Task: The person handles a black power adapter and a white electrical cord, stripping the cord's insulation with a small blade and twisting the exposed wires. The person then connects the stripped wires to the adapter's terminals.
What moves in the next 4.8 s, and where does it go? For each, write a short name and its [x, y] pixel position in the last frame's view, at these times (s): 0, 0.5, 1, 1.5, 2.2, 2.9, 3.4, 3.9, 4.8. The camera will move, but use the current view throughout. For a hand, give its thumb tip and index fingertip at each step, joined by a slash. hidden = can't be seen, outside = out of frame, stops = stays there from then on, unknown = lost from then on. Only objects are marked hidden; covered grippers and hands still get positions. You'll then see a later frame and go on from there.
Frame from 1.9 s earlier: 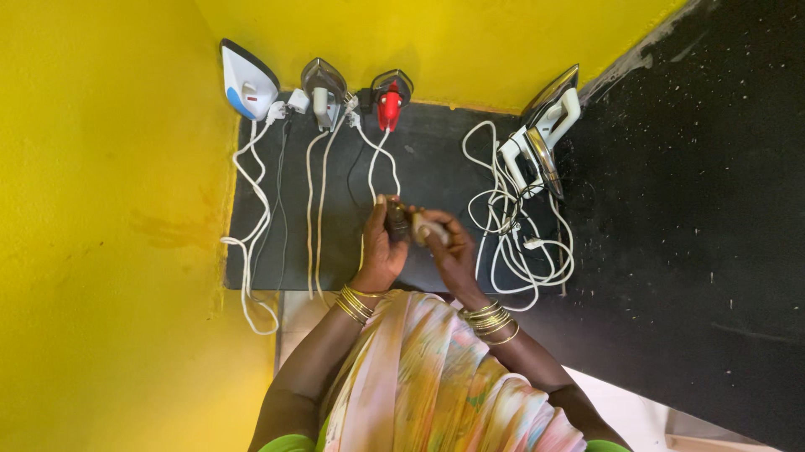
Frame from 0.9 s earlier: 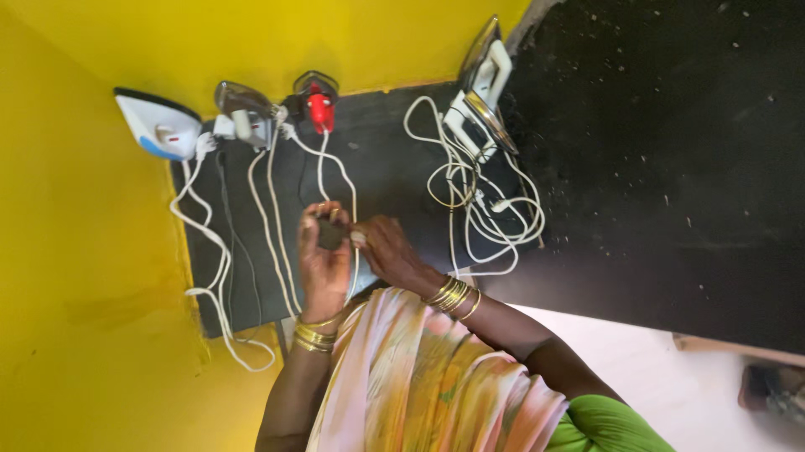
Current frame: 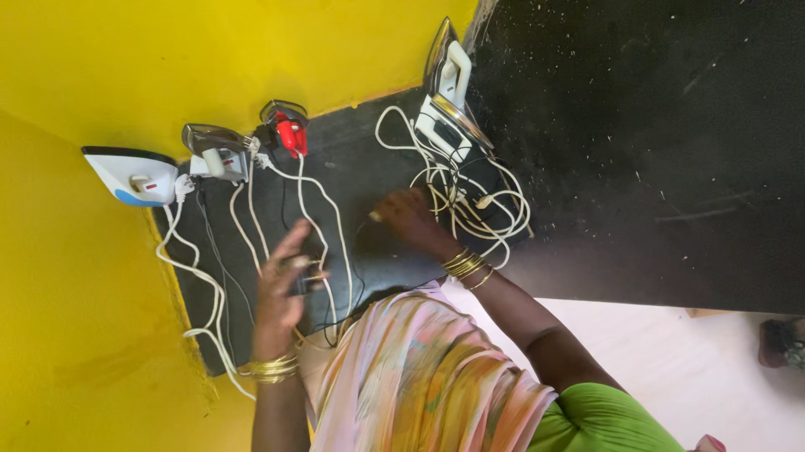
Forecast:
black power adapter with thin cord: [302, 281] [329, 289] [322, 297] [325, 282] [311, 251] [342, 228] [344, 243] [349, 220] [332, 108]
small beige cloth: [376, 216] [396, 213] [438, 175] [454, 187] [450, 165] [357, 254] [351, 266] [372, 250] [329, 115]
left hand: [299, 262]/[301, 231] [346, 270]/[352, 267] [335, 284]/[340, 282] [330, 267]/[333, 266] [310, 249]/[301, 234] [282, 230]/[296, 217] [309, 234]/[302, 222] [357, 233]/[358, 215] [342, 233]/[329, 234]
right hand: [381, 219]/[377, 211] [399, 216]/[393, 209] [439, 177]/[443, 174] [449, 194]/[450, 184] [442, 142]/[443, 132] [338, 259]/[334, 238] [335, 270]/[339, 260] [356, 240]/[357, 242] [304, 97]/[305, 99]

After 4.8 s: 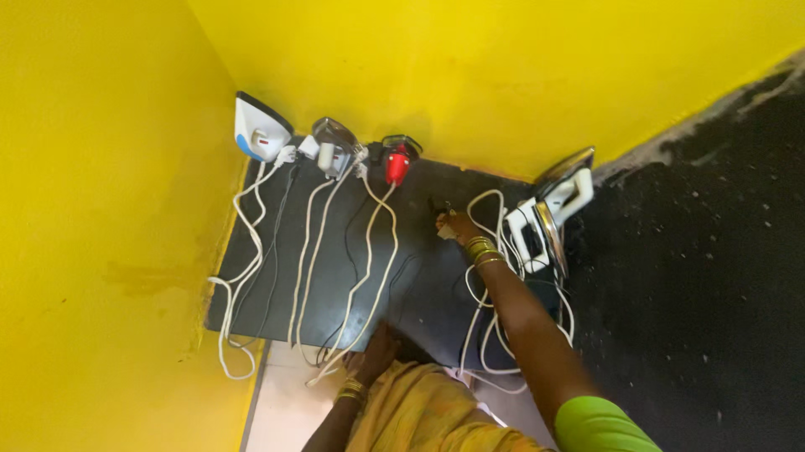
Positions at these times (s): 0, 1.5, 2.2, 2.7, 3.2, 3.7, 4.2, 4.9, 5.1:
black power adapter with thin cord: [439, 211] [407, 181] [439, 219] stops
small beige cloth: [445, 230] [416, 211] [441, 331] hidden hidden hidden [727, 378] [563, 395] [546, 389]
thin black cable: [518, 266] [518, 266] [518, 266] [518, 266] [531, 326] [581, 331] [683, 319] [513, 362] [511, 371]
left hand: [394, 333]/[381, 325] [396, 338]/[373, 313] [394, 401]/[394, 387] [392, 382]/[396, 379] [396, 381]/[405, 379] [403, 377]/[411, 374] [433, 373]/[435, 359] [502, 397]/[505, 360] [509, 398]/[520, 377]
right hand: [434, 206]/[433, 207] [416, 197]/[420, 180] [442, 334]/[435, 319] [547, 349]/[553, 343] [525, 347]/[527, 341] [596, 330]/[595, 331] [717, 343]/[709, 334] [534, 386]/[527, 372] [525, 382]/[510, 374]

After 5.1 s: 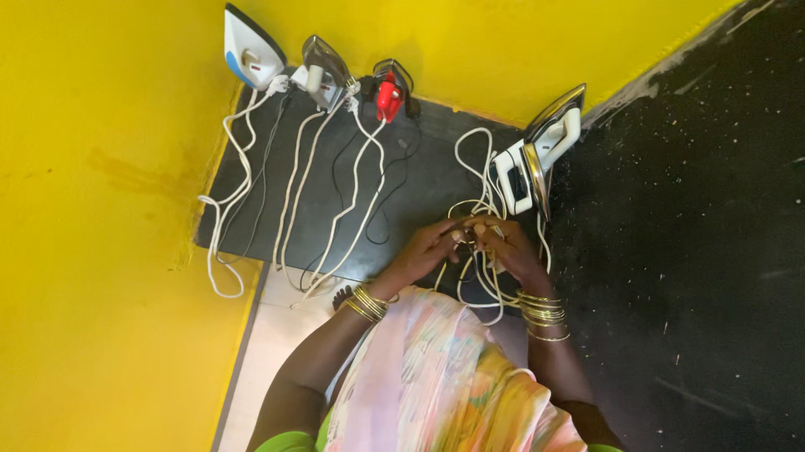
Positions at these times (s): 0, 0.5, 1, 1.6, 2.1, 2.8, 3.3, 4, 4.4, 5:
small beige cloth: [494, 232] [522, 211] [504, 202] [447, 233] [469, 231] [445, 235] [475, 234] [448, 238] [432, 240] [412, 242]
thin black cable: [468, 231] [439, 205] [462, 232] [421, 249] [420, 210] [415, 225] [416, 222] [421, 218] [404, 227] [384, 228]
left hand: [460, 239]/[470, 222] [357, 211]/[360, 213] [431, 250]/[434, 247] [439, 234]/[447, 230] [385, 190]/[392, 192] [430, 207]/[432, 229] [386, 193]/[393, 211] [414, 226]/[422, 233] [431, 249]/[432, 268] [390, 194]/[397, 208]
right hand: [475, 227]/[463, 224] [504, 201]/[494, 198] [496, 215]/[506, 197] [446, 233]/[447, 213] [469, 232]/[470, 232] [447, 246]/[444, 222] [475, 235]/[475, 236] [500, 202]/[495, 199] [441, 221]/[422, 224] [409, 245]/[405, 245]

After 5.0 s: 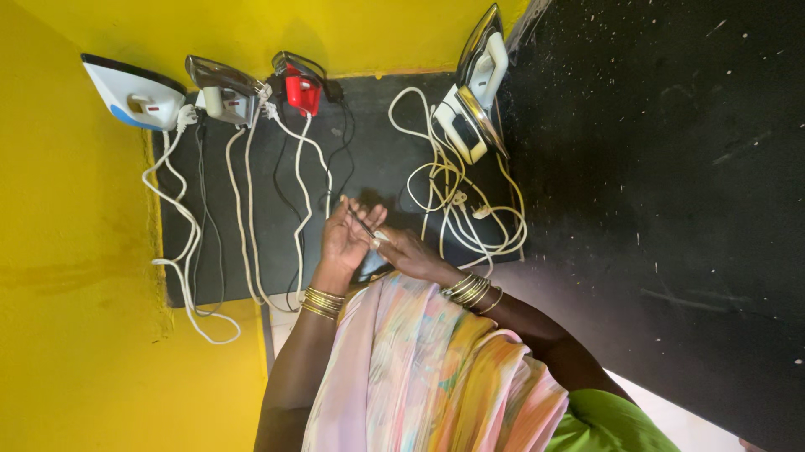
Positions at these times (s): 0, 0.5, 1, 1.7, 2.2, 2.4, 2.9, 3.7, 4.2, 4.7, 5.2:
small beige cloth: [379, 237] [442, 225] [384, 227] [444, 198] [390, 230] [409, 228] [445, 212] [457, 204] [461, 205] [476, 192] [474, 191]
thin black cable: [362, 225] [347, 221] [378, 209] [365, 203] [371, 221] [367, 221] [365, 212] [368, 218] [368, 215] [368, 220] [357, 217]
left hand: [343, 196]/[354, 208] [210, 195]/[225, 215] [368, 211]/[384, 220] [286, 201]/[287, 207] [368, 213]/[379, 223] [326, 200]/[333, 213] [299, 197]/[313, 209] [310, 206]/[324, 216] [307, 209]/[320, 219] [318, 212]/[331, 218] [339, 214]/[354, 215]
right hand: [375, 242]/[373, 242] [437, 223]/[438, 232] [382, 230]/[375, 218] [439, 201]/[450, 208] [389, 236]/[383, 224] [403, 232]/[409, 233] [435, 222]/[427, 213] [453, 213]/[447, 205] [451, 213]/[449, 208] [464, 192]/[461, 194] [459, 197]/[459, 192]

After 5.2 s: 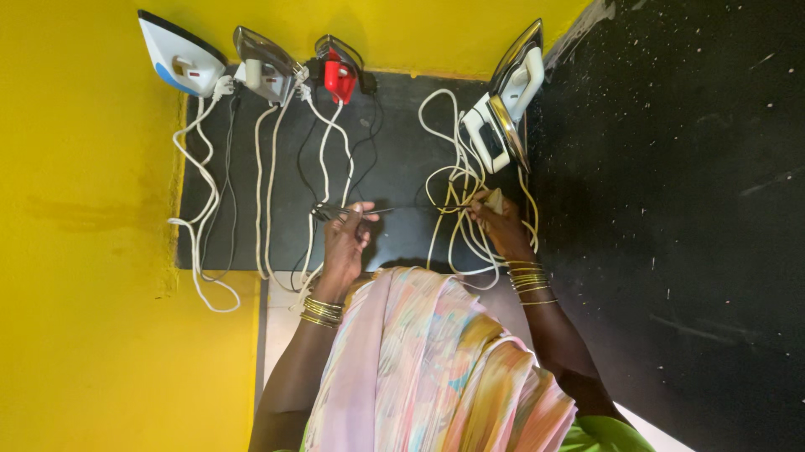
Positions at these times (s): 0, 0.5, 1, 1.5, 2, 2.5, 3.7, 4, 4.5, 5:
small beige cloth: [492, 201] [473, 217] [412, 231] [442, 243] [428, 231] [457, 252] [422, 233] [423, 237] [444, 241] [421, 232]
thin black cable: [374, 211] [377, 217] [380, 219] [379, 213] [394, 204] [378, 212] [391, 207] [379, 209] [380, 213] [387, 217]
left hand: [357, 205]/[371, 208] [387, 217]/[401, 222] [396, 220]/[406, 227] [391, 212]/[401, 221] [408, 209]/[414, 218] [362, 194]/[368, 203] [414, 225]/[420, 226] [394, 219]/[401, 224] [370, 197]/[377, 206] [405, 216]/[423, 214]
right hand: [476, 205]/[477, 200] [467, 220]/[467, 221] [407, 233]/[398, 219] [432, 244]/[443, 247] [417, 234]/[419, 235] [447, 253]/[457, 261] [419, 238]/[409, 228] [413, 239]/[412, 242] [437, 247]/[439, 253] [415, 236]/[416, 217]

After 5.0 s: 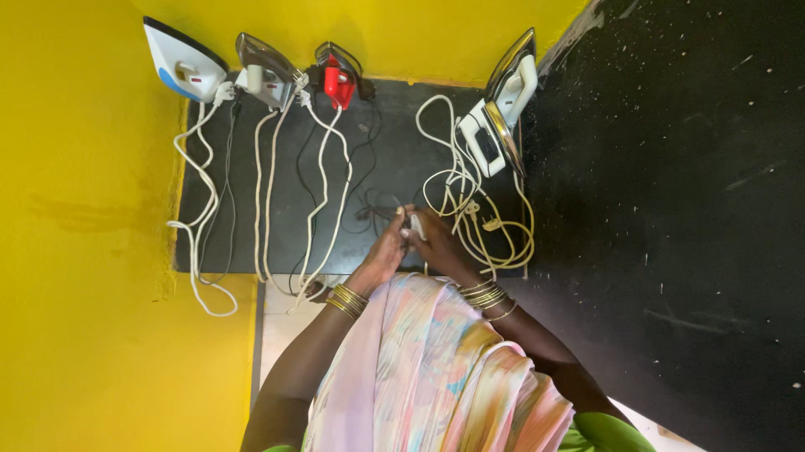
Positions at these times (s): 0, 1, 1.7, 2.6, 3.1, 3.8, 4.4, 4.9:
small beige cloth: [415, 227] [483, 204] [495, 192] [446, 186] [420, 240] [438, 214] stops
thin black cable: [381, 213] [435, 202] [409, 189] [412, 232] [406, 218] [401, 227] stops
left hand: [399, 212]/[417, 210] [433, 226]/[439, 217] [389, 200]/[393, 189] [424, 250]/[431, 242] [399, 192]/[417, 185] [393, 197]/[403, 197] [426, 218]/[423, 208] [414, 210]/[411, 197]
right hand: [409, 232]/[410, 213] [472, 204]/[478, 192] [483, 186]/[480, 192] [456, 161]/[435, 165] [412, 241]/[406, 231] [448, 207]/[433, 194] [463, 199]/[435, 196] [440, 215]/[438, 206]

